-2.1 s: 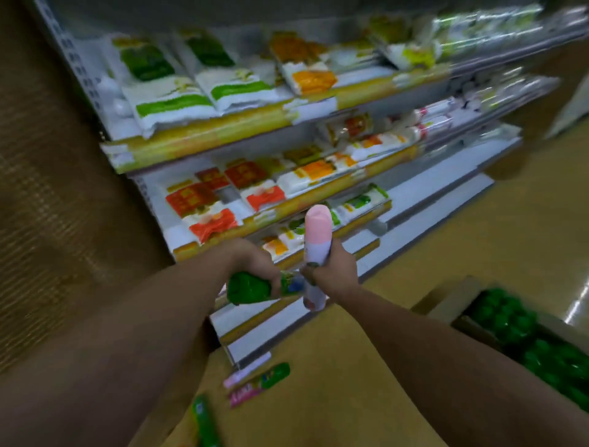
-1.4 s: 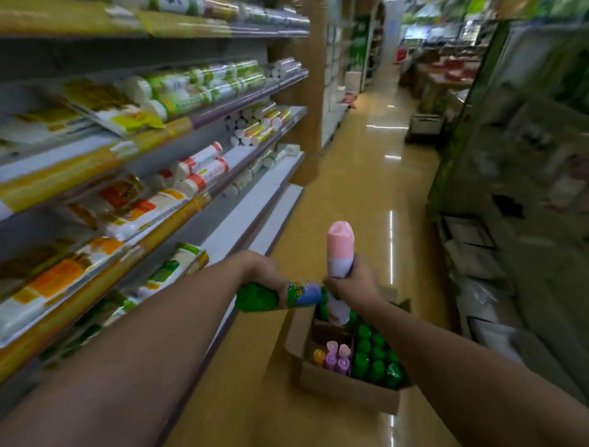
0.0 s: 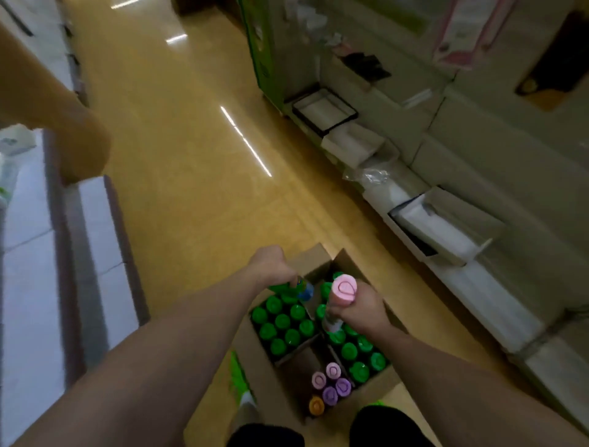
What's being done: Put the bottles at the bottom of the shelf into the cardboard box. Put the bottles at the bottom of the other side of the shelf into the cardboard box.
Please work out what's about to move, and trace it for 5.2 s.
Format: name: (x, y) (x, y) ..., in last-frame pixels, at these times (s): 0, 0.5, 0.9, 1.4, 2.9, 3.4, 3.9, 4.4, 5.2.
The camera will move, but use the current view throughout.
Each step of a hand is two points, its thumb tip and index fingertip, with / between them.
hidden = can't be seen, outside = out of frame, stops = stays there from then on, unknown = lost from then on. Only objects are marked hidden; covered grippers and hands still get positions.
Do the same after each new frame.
green spray can with blue label: (294, 289) (307, 279) (315, 291) (321, 301) (317, 299) (309, 292) (309, 292) hidden hidden
white spray can with pink cap: (339, 302) (316, 333) (306, 358) (304, 383) (304, 387) (300, 395) (300, 395) hidden hidden
left hand: (302, 285)/(285, 277) (310, 285)/(305, 271) (315, 298)/(315, 284) (323, 310)/(322, 296) (324, 303)/(317, 291) (335, 311)/(333, 293) (398, 308)/(412, 277) outside unknown
right hand: (328, 310)/(338, 295) (310, 326)/(323, 331) (301, 363)/(312, 356) (297, 383)/(310, 387) (296, 386)/(311, 391) (318, 352)/(338, 359) (397, 347)/(446, 355) outside unknown

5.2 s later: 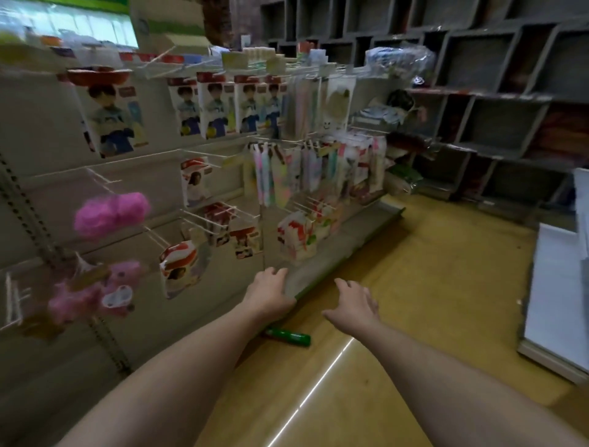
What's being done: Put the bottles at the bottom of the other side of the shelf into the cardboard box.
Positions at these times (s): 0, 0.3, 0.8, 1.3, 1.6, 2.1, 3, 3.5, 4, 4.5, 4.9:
green spray can with pink label: (287, 336) (287, 336) (287, 336) (287, 336) (288, 337) (289, 338) (337, 242) (337, 191) (260, 213) outside hidden
left hand: (295, 301)/(288, 267) (301, 264)/(300, 246) (313, 269)/(309, 262) (309, 311)/(306, 305) (300, 335)/(301, 328) (300, 335)/(304, 331) (349, 235)/(346, 226) (355, 176)/(342, 169) (281, 182)/(260, 183) outside unknown
right hand: (323, 306)/(337, 275) (315, 266)/(329, 249) (327, 273)/(338, 269) (319, 317)/(326, 314) (316, 336)/(323, 333) (315, 341)/(323, 339) (357, 241)/(365, 235) (356, 187)/(361, 179) (278, 199)/(277, 188) outside unknown

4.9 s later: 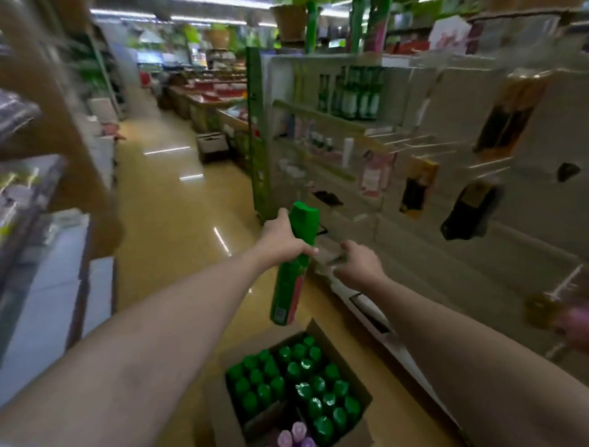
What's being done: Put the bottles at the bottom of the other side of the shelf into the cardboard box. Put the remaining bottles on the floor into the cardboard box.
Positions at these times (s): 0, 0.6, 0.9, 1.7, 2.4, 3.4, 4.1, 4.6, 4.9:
green spray can with pink label: (294, 265) (255, 258) (274, 267) (301, 314) (304, 327) (302, 330) (302, 330) hidden hidden
left hand: (321, 249)/(292, 216) (270, 253)/(251, 236) (282, 274)/(276, 254) (301, 323)/(301, 312) (308, 335)/(303, 328) (302, 264)/(295, 250) (222, 276)/(205, 256) outside outside
right hand: (336, 270)/(341, 246) (290, 263)/(294, 250) (300, 280)/(308, 276) (310, 345)/(318, 347) (309, 360)/(317, 359) (313, 281)/(321, 269) (240, 276)/(240, 252) (183, 446)/(147, 419) outside

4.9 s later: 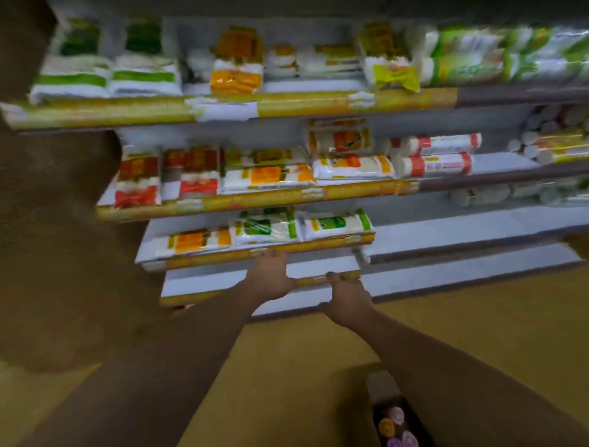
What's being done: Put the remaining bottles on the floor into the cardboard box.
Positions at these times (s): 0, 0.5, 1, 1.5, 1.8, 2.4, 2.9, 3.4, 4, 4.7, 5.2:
green spray can with yellow label: hidden hidden (133, 373) (133, 373) (133, 373) (134, 369) (140, 368) (122, 380) (78, 341) (347, 365) outside
green spray can with pink label: hidden (200, 357) (200, 357) (200, 357) (200, 357) (206, 357) (198, 377) (190, 390) (153, 374) outside outside
left hand: (298, 279)/(286, 252) (80, 395)/(67, 366) (5, 427)/outside (56, 379)/(39, 383) (110, 383)/(97, 384) (137, 395)/(120, 396) (143, 388)/(130, 394) (131, 387)/(117, 397) (80, 347)/(74, 349) (360, 401)/(335, 361) outside
right hand: (319, 304)/(328, 273) (145, 406)/(160, 360) (73, 404)/(91, 366) (107, 350)/(113, 335) (147, 362)/(157, 349) (189, 366)/(193, 347) (185, 381)/(191, 368) (153, 386)/(172, 383) (98, 365)/(126, 367) (377, 439)/outside outside

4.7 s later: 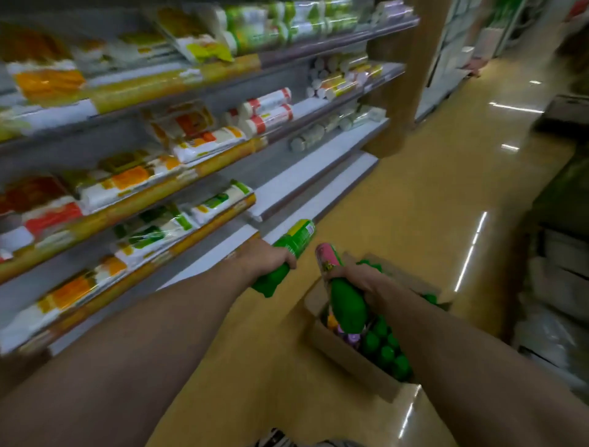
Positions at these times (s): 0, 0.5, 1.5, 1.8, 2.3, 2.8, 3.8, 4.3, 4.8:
green spray can with yellow label: (284, 255) (413, 248) (422, 242) (420, 257) (420, 270) (412, 275) (403, 288) stops
green spray can with pink label: (341, 288) (463, 281) (460, 259) (445, 272) (424, 280) (421, 283) (419, 289) stops
left hand: (302, 262)/(276, 260) (432, 254)/(408, 248) (438, 238)/(418, 238) (430, 256)/(415, 253) (431, 270)/(422, 267) (421, 277)/(411, 274) (409, 279)/(403, 284) (417, 267)/(409, 266) (418, 191)/(408, 185)
right hand: (322, 281)/(331, 289) (450, 270)/(452, 278) (453, 247)/(461, 249) (441, 260)/(447, 265) (421, 276)/(428, 278) (421, 280)/(426, 281) (425, 290)/(426, 287) (428, 277)/(428, 272) (431, 205)/(434, 192)

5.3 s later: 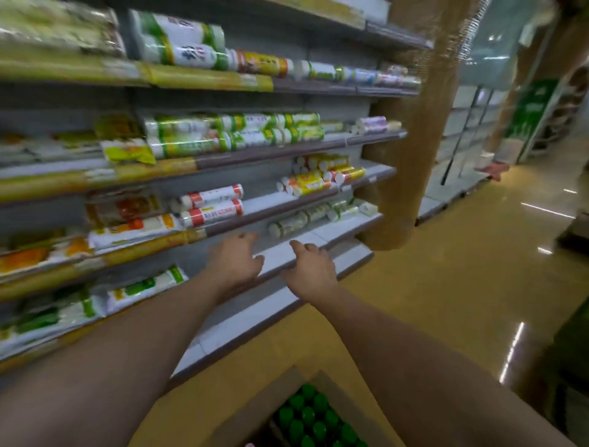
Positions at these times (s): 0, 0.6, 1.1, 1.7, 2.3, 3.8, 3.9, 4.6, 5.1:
left hand: (261, 256)/(254, 235) outside outside outside outside outside outside outside outside
right hand: (286, 268)/(294, 241) outside outside outside outside outside outside outside outside

